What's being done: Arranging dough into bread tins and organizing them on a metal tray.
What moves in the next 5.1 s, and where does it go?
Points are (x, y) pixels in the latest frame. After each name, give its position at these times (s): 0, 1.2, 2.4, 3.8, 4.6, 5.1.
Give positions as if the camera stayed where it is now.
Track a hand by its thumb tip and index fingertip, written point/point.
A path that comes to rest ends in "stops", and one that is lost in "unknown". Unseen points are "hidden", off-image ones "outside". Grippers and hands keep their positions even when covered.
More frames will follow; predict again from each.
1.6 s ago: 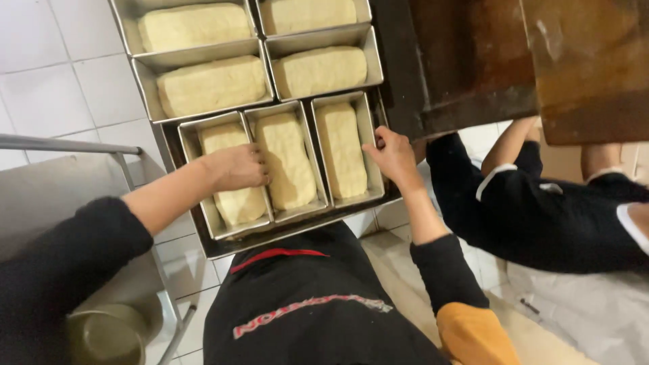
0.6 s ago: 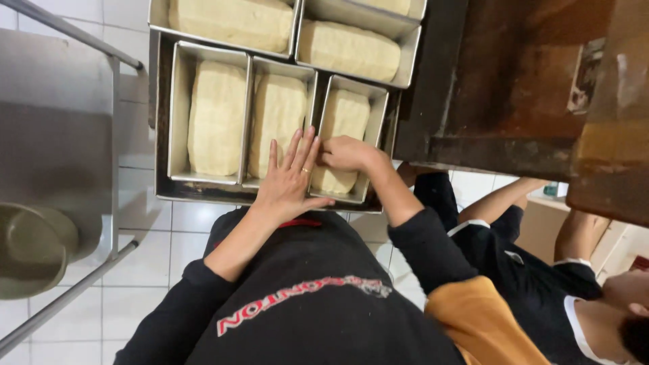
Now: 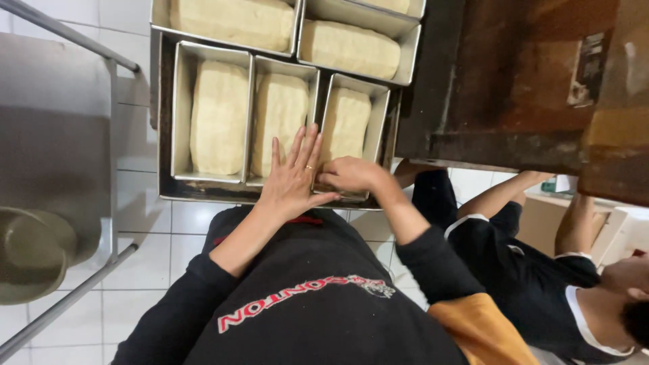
metal bread tin with dough: (350, 137) (351, 132) (369, 117) stops
metal bread tin with dough: (283, 122) (282, 115) (288, 116) (298, 112) (301, 105) (305, 112)
left hand: (340, 196)/(321, 133) (337, 193)/(323, 131) (294, 181)/(274, 117) (289, 179)/(269, 107) (292, 173)/(264, 104) (295, 175)/(268, 105)
right hand: (323, 178)/(327, 183) (341, 100)/(341, 106) (330, 138)/(325, 137) (275, 151)/(278, 155) (281, 104)/(287, 109) (287, 76)/(289, 79)

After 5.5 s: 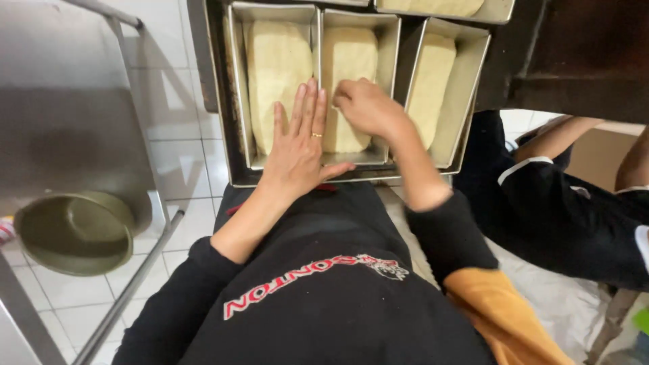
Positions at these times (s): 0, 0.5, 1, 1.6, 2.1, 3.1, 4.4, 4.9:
metal bread tin with dough: (277, 85) (277, 85) (277, 85) (277, 85) (277, 85) (280, 77) (282, 75) (290, 82)
left hand: (355, 165)/(322, 90) (351, 170)/(323, 90) (352, 170)/(328, 92) (347, 173)/(318, 95) (337, 176)/(319, 101) (294, 171)/(234, 89) (289, 168)/(238, 85) (289, 159)/(240, 85)
right hand: (344, 96)/(340, 98) (343, 137)/(343, 137) (331, 125)/(333, 125) (333, 66)/(337, 71) (342, 100)/(345, 112) (257, 47)/(265, 53) (267, 130)/(271, 136) (264, 94)/(269, 97)

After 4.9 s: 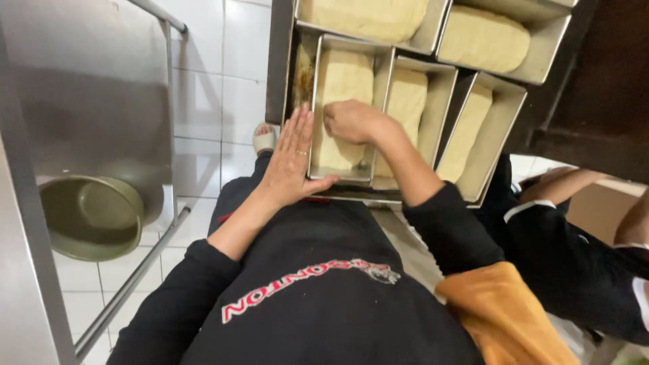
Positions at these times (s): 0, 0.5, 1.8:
metal bread tin with dough: (348, 108) (346, 102) (335, 112)
left hand: (338, 175)/(309, 107) (333, 173)/(306, 108) (321, 185)/(297, 115)
right hand: (324, 116)/(323, 118) (321, 81)/(325, 89) (322, 161)/(324, 164)

